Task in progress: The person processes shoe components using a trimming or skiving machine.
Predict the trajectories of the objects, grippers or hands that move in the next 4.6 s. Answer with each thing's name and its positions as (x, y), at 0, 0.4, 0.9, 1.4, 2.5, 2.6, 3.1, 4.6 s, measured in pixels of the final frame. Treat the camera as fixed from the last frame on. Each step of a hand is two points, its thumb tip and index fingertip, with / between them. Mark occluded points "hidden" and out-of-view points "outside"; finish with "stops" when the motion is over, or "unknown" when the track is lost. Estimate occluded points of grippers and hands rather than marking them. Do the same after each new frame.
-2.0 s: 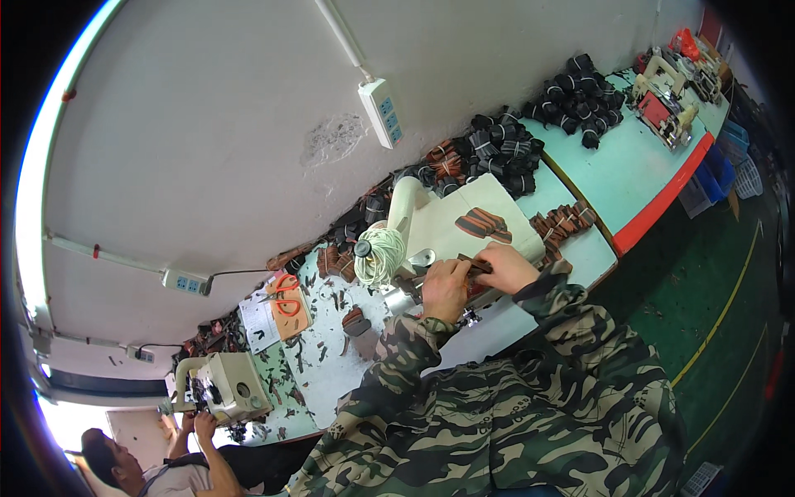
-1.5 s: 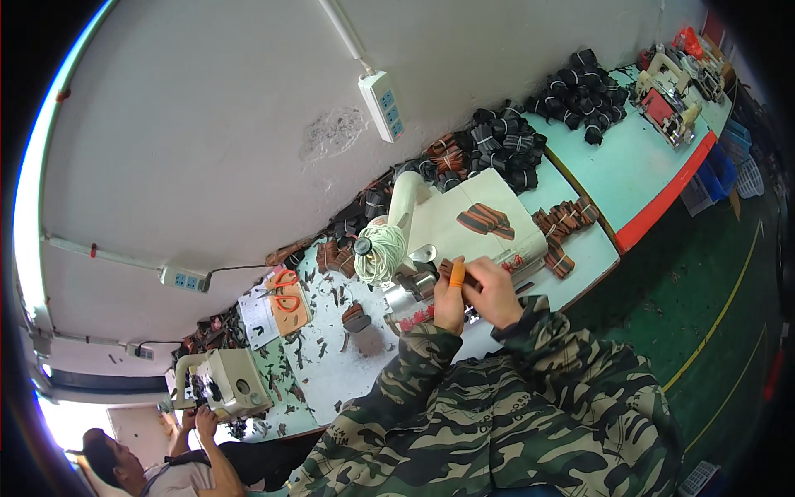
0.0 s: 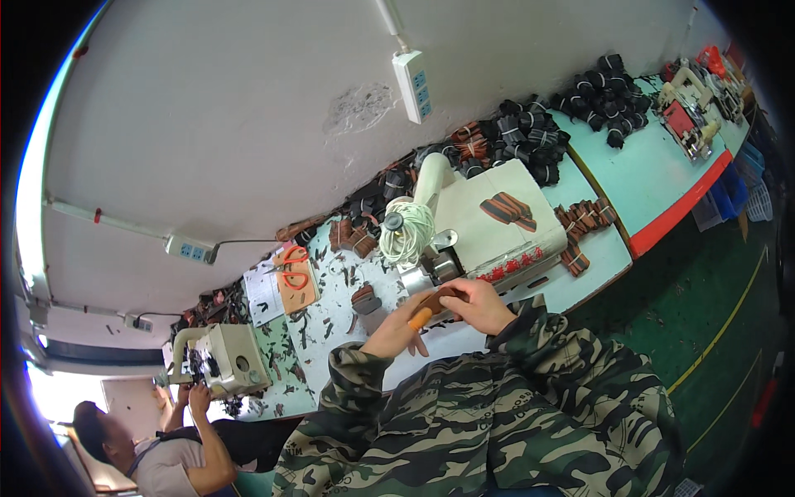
stack of brown leather pieces: (437, 302) (433, 303) (423, 297) (419, 295) (441, 297) (428, 294) (433, 287) (486, 246)
left hand: (430, 314)/(429, 297) (419, 294)/(436, 293) (411, 282)/(421, 292) (409, 280)/(416, 287) (428, 295)/(438, 300) (406, 295)/(415, 302) (407, 284)/(415, 293) (477, 264)/(463, 222)
right hand: (442, 303)/(439, 296) (442, 294)/(444, 291) (453, 276)/(455, 270) (462, 280)/(458, 274) (459, 277)/(456, 273) (467, 271)/(465, 267) (463, 278)/(459, 268) (498, 255)/(501, 241)

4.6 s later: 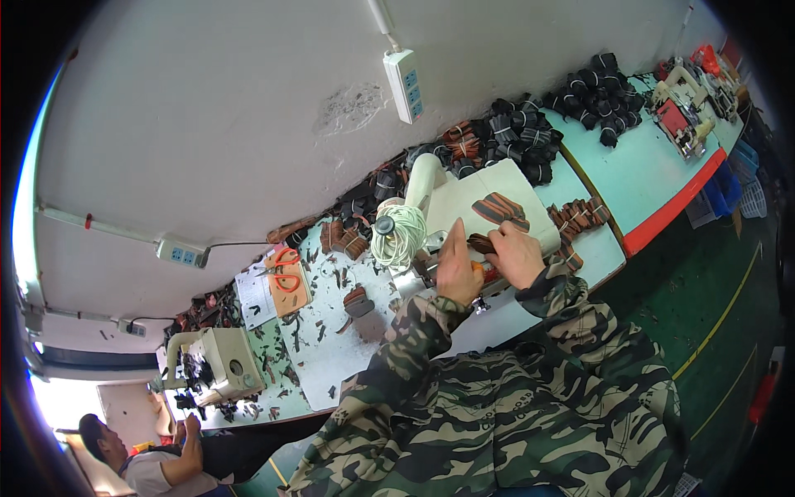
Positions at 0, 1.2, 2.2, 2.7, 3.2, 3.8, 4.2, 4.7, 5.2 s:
stack of brown leather pieces: (481, 246) (458, 287) (425, 294) (414, 293) (429, 294) (429, 285) (441, 282) (446, 292) (449, 279)
left hand: (473, 264)/(459, 222) (460, 296)/(451, 283) (409, 283)/(421, 290) (403, 284)/(416, 289) (412, 282)/(423, 288) (400, 282)/(409, 289) (404, 287)/(416, 291) (404, 287)/(412, 296) (405, 285)/(415, 290)
right hand: (493, 255)/(496, 241) (455, 297)/(462, 272) (445, 277)/(448, 270) (452, 278)/(451, 269) (448, 281)/(445, 273) (455, 279)/(452, 271) (460, 277)/(458, 269) (464, 294)/(461, 286) (458, 277)/(455, 267)

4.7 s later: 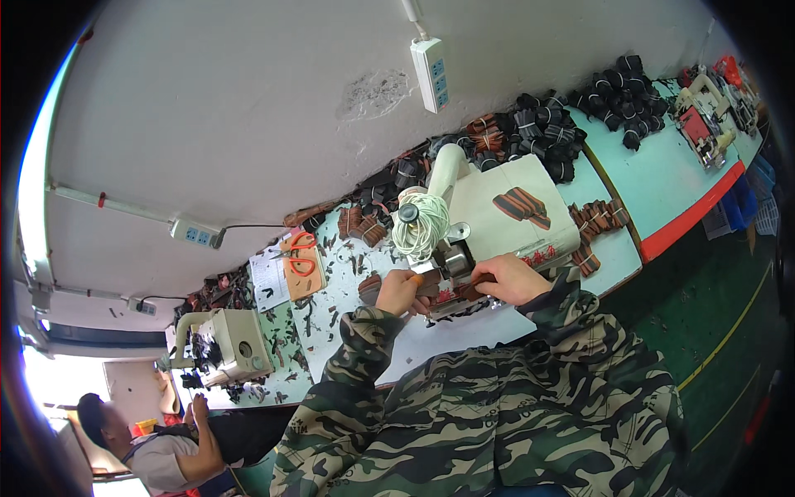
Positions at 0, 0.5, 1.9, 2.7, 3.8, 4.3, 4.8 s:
stack of brown leather pieces: (462, 286) (465, 273) (507, 219) (514, 218) stops
stack of brown leather pieces: (370, 288) (370, 288) (375, 293) (456, 307) (471, 280) (476, 278) (491, 260)
left hand: (419, 278)/(427, 288) (421, 276)/(430, 282) (380, 309)/(364, 279) (456, 318)/(452, 294) (468, 284)/(463, 284) (470, 285)/(466, 281) (473, 261)/(474, 250)
right hand: (480, 289)/(477, 280) (475, 271)/(472, 260) (515, 234)/(518, 221) (473, 316)/(468, 300) (477, 303)/(481, 274) (485, 289)/(481, 281) (485, 262)/(485, 252)

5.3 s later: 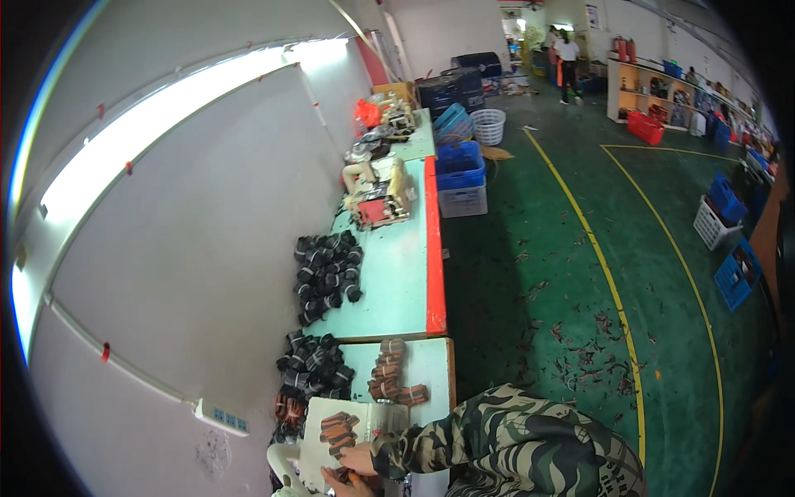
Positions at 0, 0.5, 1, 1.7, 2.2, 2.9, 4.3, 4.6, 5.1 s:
stack of brown leather pieces: (340, 475) (360, 484) (383, 493) outside outside outside outside outside (374, 496)
left hand: (350, 472)/(324, 471) (374, 455)/(352, 444) (391, 495)/(374, 485) outside outside stops
right hand: (350, 470)/(347, 465) (339, 480)/(344, 479) outside/(379, 493) outside outside outside/(363, 496) stops

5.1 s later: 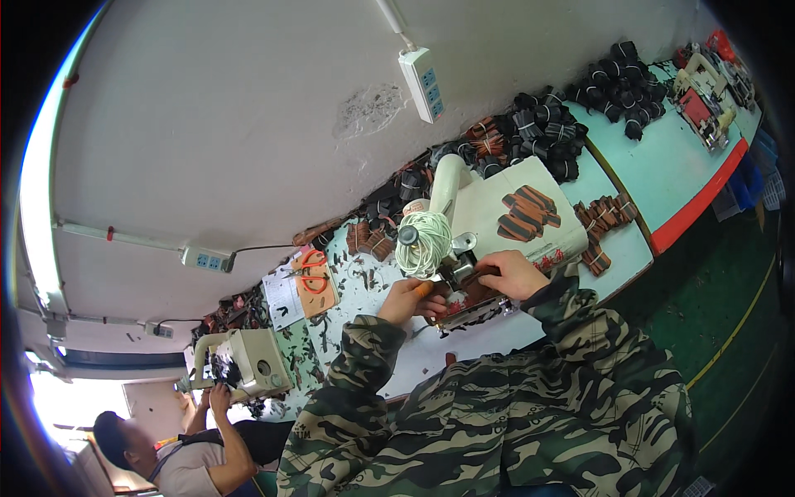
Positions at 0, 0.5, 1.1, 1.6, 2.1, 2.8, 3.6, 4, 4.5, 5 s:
stack of brown leather pieces: (476, 286) (447, 299) (455, 296) (454, 296) (446, 306) (461, 304) (452, 297) (428, 296) (444, 286) (468, 280)
left hand: (429, 284)/(440, 289) (457, 316)/(451, 307) (463, 313)/(452, 289) (457, 303)/(448, 285) (460, 310)/(452, 294) (448, 294)/(465, 294) (432, 280)/(445, 287) (415, 282)/(424, 293) (425, 274)/(431, 284) (426, 280)/(436, 288)
right hand: (481, 282)/(478, 271) (456, 295)/(454, 283) (449, 312)/(450, 293) (451, 306)/(453, 291) (443, 313)/(452, 284) (469, 298)/(471, 295) (471, 282)/(470, 277) (457, 281)/(453, 268) (467, 280)/(460, 263) (493, 279)/(490, 271)

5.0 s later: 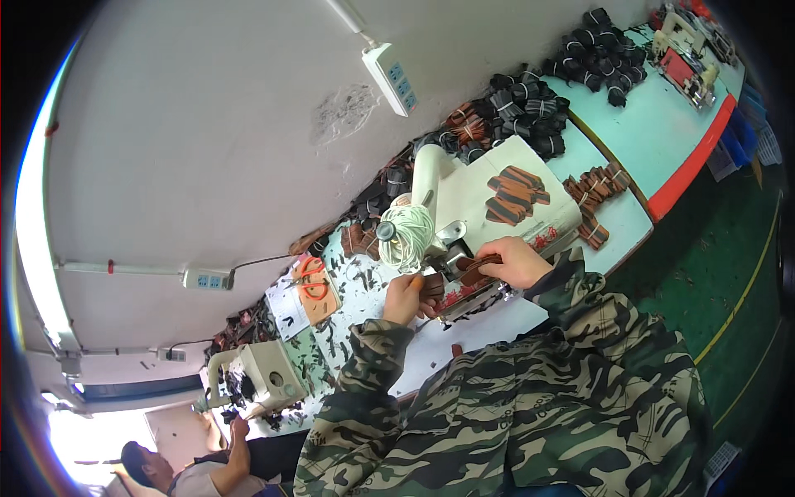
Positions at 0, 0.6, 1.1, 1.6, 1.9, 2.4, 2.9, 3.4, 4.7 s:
stack of brown leather pieces: (457, 275) (465, 278) (469, 279) (488, 214) (491, 227) (483, 220) (484, 217) (489, 229) (493, 245)
pile of brown and grey leather pieces: (520, 186) (520, 186) (520, 186) (520, 186) (520, 186) (520, 186) (500, 186) (490, 218) (517, 215)
left hand: (416, 279)/(428, 286) (418, 281)/(429, 288) (416, 281)/(424, 281) (457, 294)/(461, 285) (497, 268)/(483, 244) (497, 257)/(474, 229) (501, 255)/(480, 225) (499, 245)/(492, 225) (495, 241)/(486, 232)
right hand: (481, 271)/(477, 263) (475, 274)/(471, 265) (475, 275)/(470, 264) (493, 237)/(492, 217) (504, 247)/(502, 221) (495, 211)/(511, 203) (500, 209)/(518, 176) (502, 224)/(501, 208) (486, 230)/(477, 213)

